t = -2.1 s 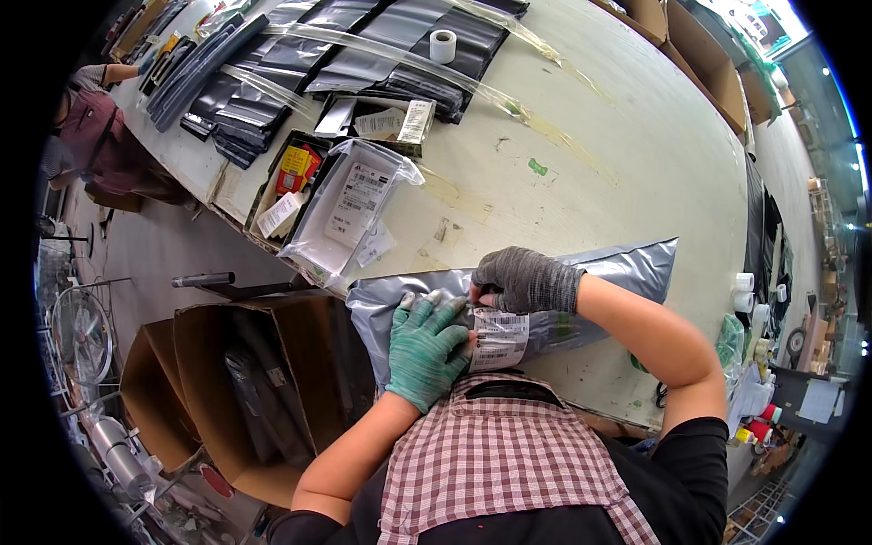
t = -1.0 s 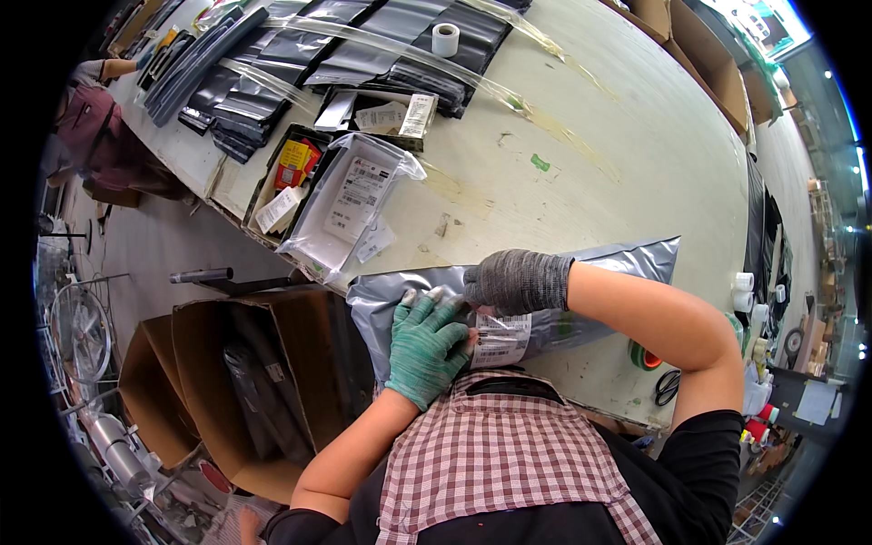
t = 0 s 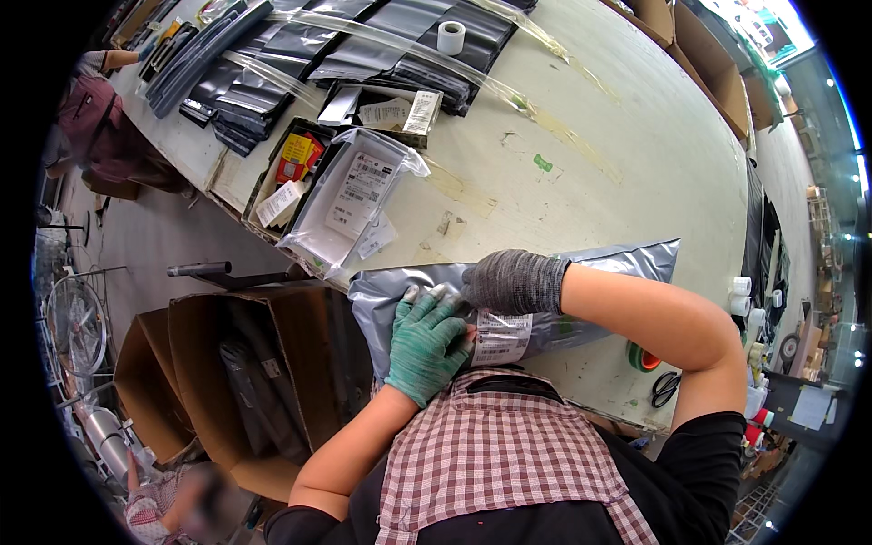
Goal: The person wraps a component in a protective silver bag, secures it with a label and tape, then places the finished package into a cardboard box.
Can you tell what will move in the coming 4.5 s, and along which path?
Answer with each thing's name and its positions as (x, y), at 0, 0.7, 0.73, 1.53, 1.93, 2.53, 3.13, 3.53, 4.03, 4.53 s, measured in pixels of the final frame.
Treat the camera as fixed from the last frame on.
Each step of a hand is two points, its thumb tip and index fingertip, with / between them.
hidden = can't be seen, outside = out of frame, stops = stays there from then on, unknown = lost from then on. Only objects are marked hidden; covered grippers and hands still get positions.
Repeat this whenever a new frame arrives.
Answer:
long silver plastic package with white label: (525, 311) (525, 308) (525, 308) (530, 299) stops
left hand: (469, 336)/(466, 326) (469, 337)/(466, 326) (468, 337)/(466, 325) (464, 308)/(463, 298) (454, 311)/(464, 306) (456, 315)/(460, 312) (464, 310)/(460, 304) (464, 306)/(455, 302) (457, 307)/(451, 300) (464, 308)/(455, 301)
right hand: (485, 299)/(485, 294) (488, 305)/(484, 295) (486, 304)/(483, 295) (551, 280)/(543, 267) (547, 279)/(544, 275) (547, 282)/(543, 280) stops

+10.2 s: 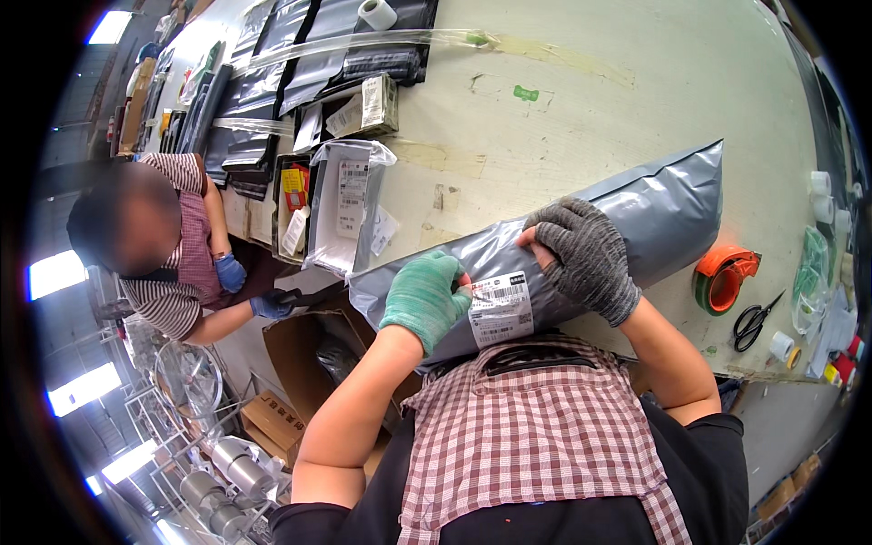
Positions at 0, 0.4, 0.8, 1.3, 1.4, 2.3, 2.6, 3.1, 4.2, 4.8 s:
long silver plastic package with white label: (534, 264) (532, 265) (533, 265) (533, 265) (533, 265) (530, 264) (522, 266) (511, 273) stops
left hand: (466, 289)/(457, 283) (460, 286)/(455, 279) (465, 287)/(457, 281) (466, 288)/(459, 280) (466, 288)/(459, 281) (447, 287)/(448, 268) (448, 284)/(450, 266) (452, 281)/(456, 265) stops
right hand: (539, 245)/(535, 240) (539, 246)/(535, 241) (538, 244)/(533, 241) (538, 245)/(534, 239) (538, 245)/(534, 239) (516, 257)/(507, 252) (478, 277)/(476, 276) (483, 279)/(483, 279) stops

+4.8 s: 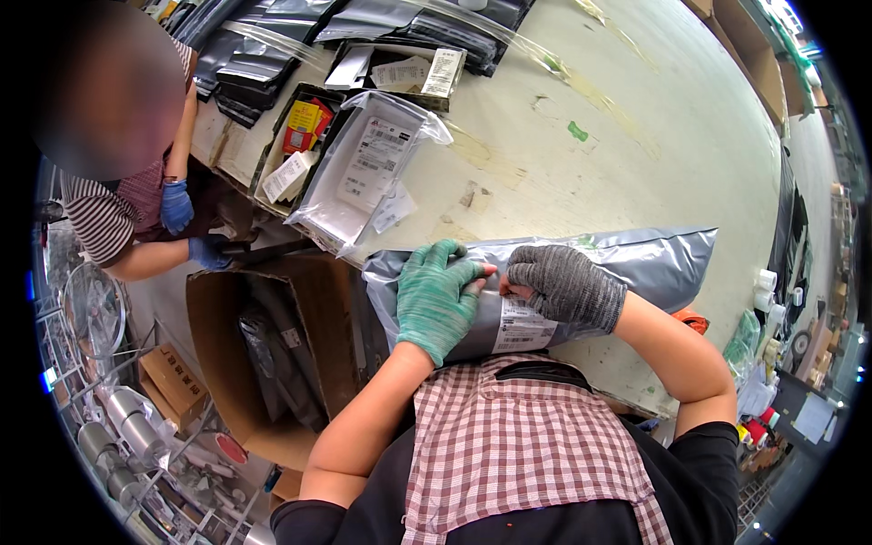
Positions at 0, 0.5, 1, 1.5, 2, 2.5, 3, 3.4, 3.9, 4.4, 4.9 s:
right hand: (512, 292)/(511, 285) (512, 287)/(514, 273) (489, 288)/(502, 276) (512, 287)/(506, 279) (515, 290)/(512, 280) (509, 285)/(510, 276) (512, 287)/(509, 277) (515, 294)/(511, 281) (513, 287)/(509, 275) (491, 279)/(506, 273) (513, 286)/(514, 279)

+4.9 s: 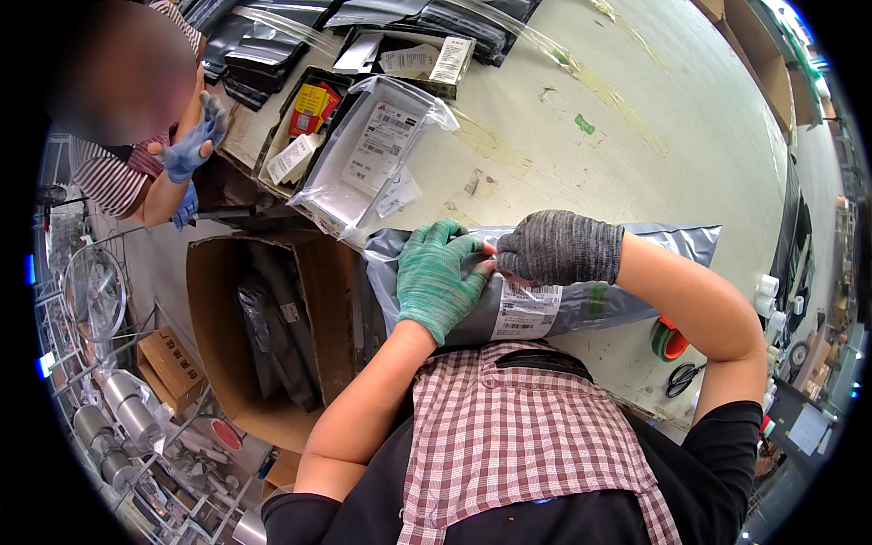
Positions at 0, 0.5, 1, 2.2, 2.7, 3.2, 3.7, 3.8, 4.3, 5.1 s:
long silver plastic package with white label: (545, 282) (545, 280) (545, 281) (547, 276) (554, 273) (554, 272) (561, 269) (561, 269) (563, 269) (555, 271)
left hand: (485, 266)/(480, 250) (487, 263)/(481, 250) (485, 265)/(480, 249) (485, 264)/(485, 252) (509, 285)/(497, 265) (509, 275)/(501, 266) (510, 285)/(511, 277) (509, 286)/(512, 279) (513, 283)/(512, 265) (512, 230)/(495, 225)

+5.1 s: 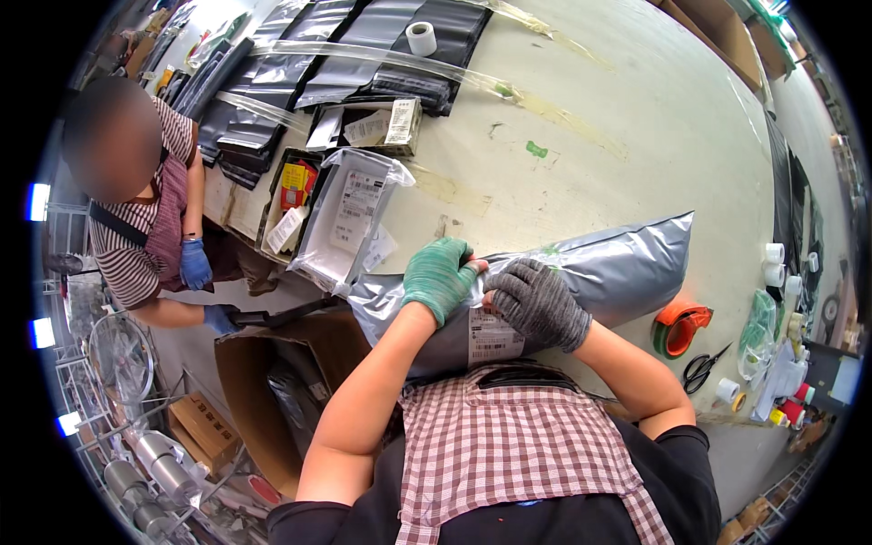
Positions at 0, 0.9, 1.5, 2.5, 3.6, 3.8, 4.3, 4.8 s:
left hand: (480, 264)/(465, 262) (481, 261)/(465, 261) (480, 256)/(465, 254) (480, 258)/(465, 256) (478, 256)/(463, 255) (478, 257)/(462, 256) (476, 257)/(461, 251) (467, 254)/(456, 243)
right hand: (494, 308)/(491, 296) (496, 310)/(488, 298) (486, 307)/(490, 294) (488, 308)/(492, 296) (496, 300)/(500, 289) (501, 305)/(501, 294) (512, 299)/(510, 280) (496, 299)/(500, 285)

